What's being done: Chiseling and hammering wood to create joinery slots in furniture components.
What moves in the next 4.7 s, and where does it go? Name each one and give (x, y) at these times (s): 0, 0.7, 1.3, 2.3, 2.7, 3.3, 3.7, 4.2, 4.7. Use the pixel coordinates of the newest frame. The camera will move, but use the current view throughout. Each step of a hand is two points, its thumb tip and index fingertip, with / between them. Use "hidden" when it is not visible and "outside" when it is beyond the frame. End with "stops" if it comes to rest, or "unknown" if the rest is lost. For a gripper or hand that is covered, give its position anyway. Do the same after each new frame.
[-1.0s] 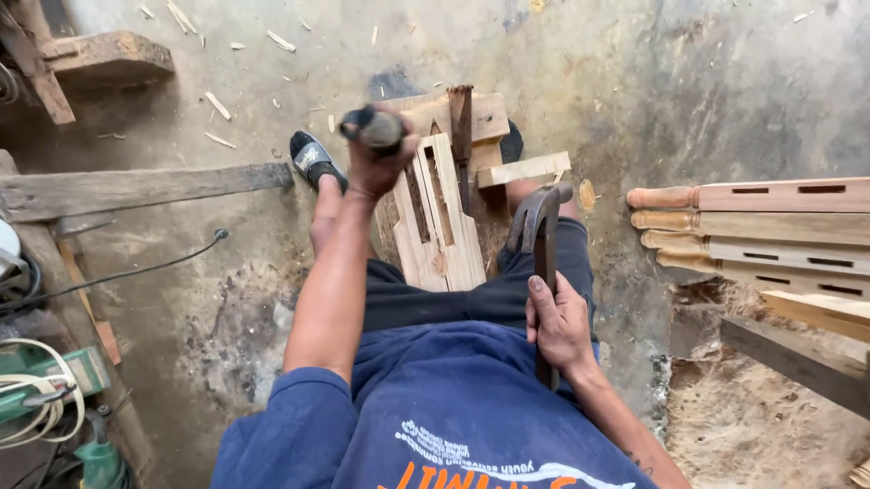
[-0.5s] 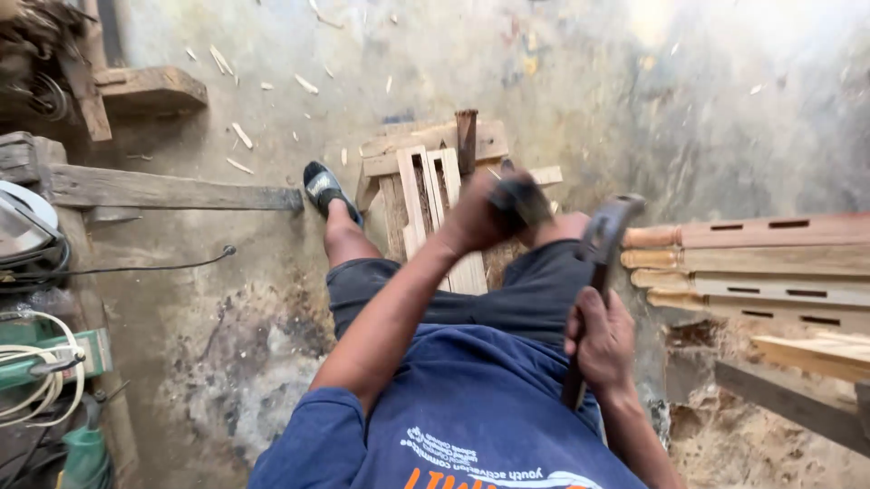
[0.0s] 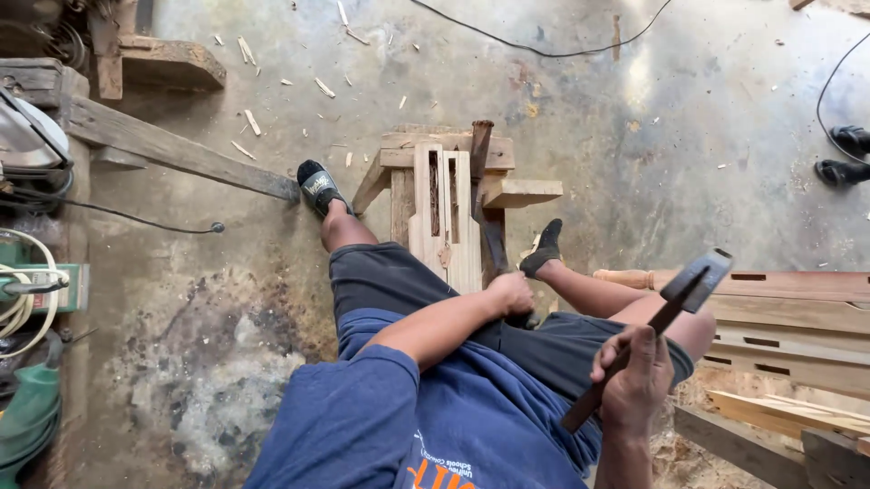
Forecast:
claw hammer: (655, 326) (592, 279) (572, 247) (520, 203) (543, 232) (540, 240) (537, 273) (470, 302) (468, 313)
chisel with brown wooden handle: (478, 166) (480, 162) (419, 91) (422, 115) (429, 125) (417, 143) (437, 263) (430, 248) (433, 240)
left hand: (523, 308)/(517, 309) (501, 154)/(481, 141) (444, 66)/(434, 71) (447, 101)/(434, 94) (448, 96)/(434, 97) (451, 134)/(431, 128) (469, 294)/(457, 285) (457, 287)/(459, 282) (465, 276)/(455, 265)
right hand: (653, 332)/(626, 341) (588, 283)/(571, 298) (566, 250)/(555, 269) (505, 220)/(505, 224) (535, 244)/(528, 261) (532, 256)/(527, 273) (526, 299)/(534, 300) (486, 323)/(501, 309) (486, 332)/(500, 312)

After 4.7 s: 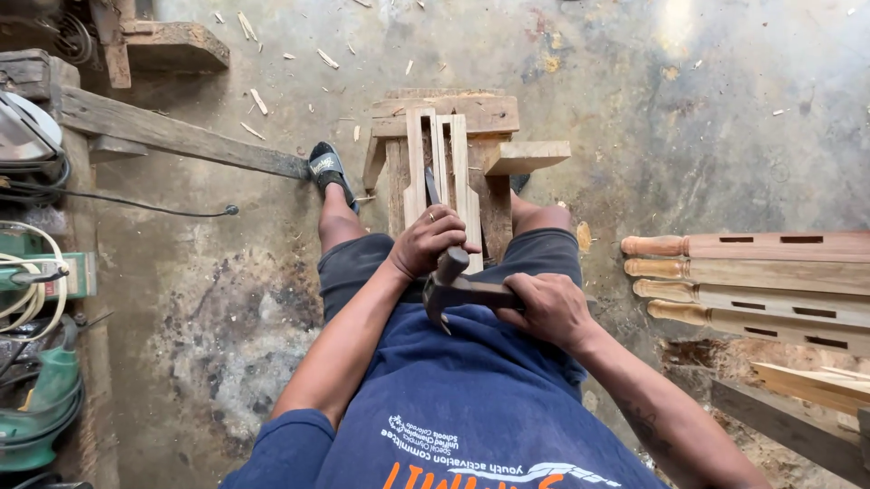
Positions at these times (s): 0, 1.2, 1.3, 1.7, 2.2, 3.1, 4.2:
claw hammer: (478, 292) (477, 290) (481, 291) (491, 292) (472, 258) (477, 262) (462, 267)
chisel with brown wooden handle: (439, 215) (438, 210) (442, 217) (439, 216) (437, 198) (432, 196) (431, 188)
left hand: (473, 252)/(463, 240) (472, 223)/(455, 222) (474, 228)/(460, 223) (469, 232)/(458, 228) (470, 220)/(459, 214) (466, 225)/(451, 219) (457, 219)/(450, 213)
right hand: (498, 311)/(513, 290) (489, 302)/(505, 285) (492, 301)/(509, 283) (498, 291)/(511, 277) (489, 267)/(504, 251) (494, 276)/(499, 266) (479, 275)/(493, 262)

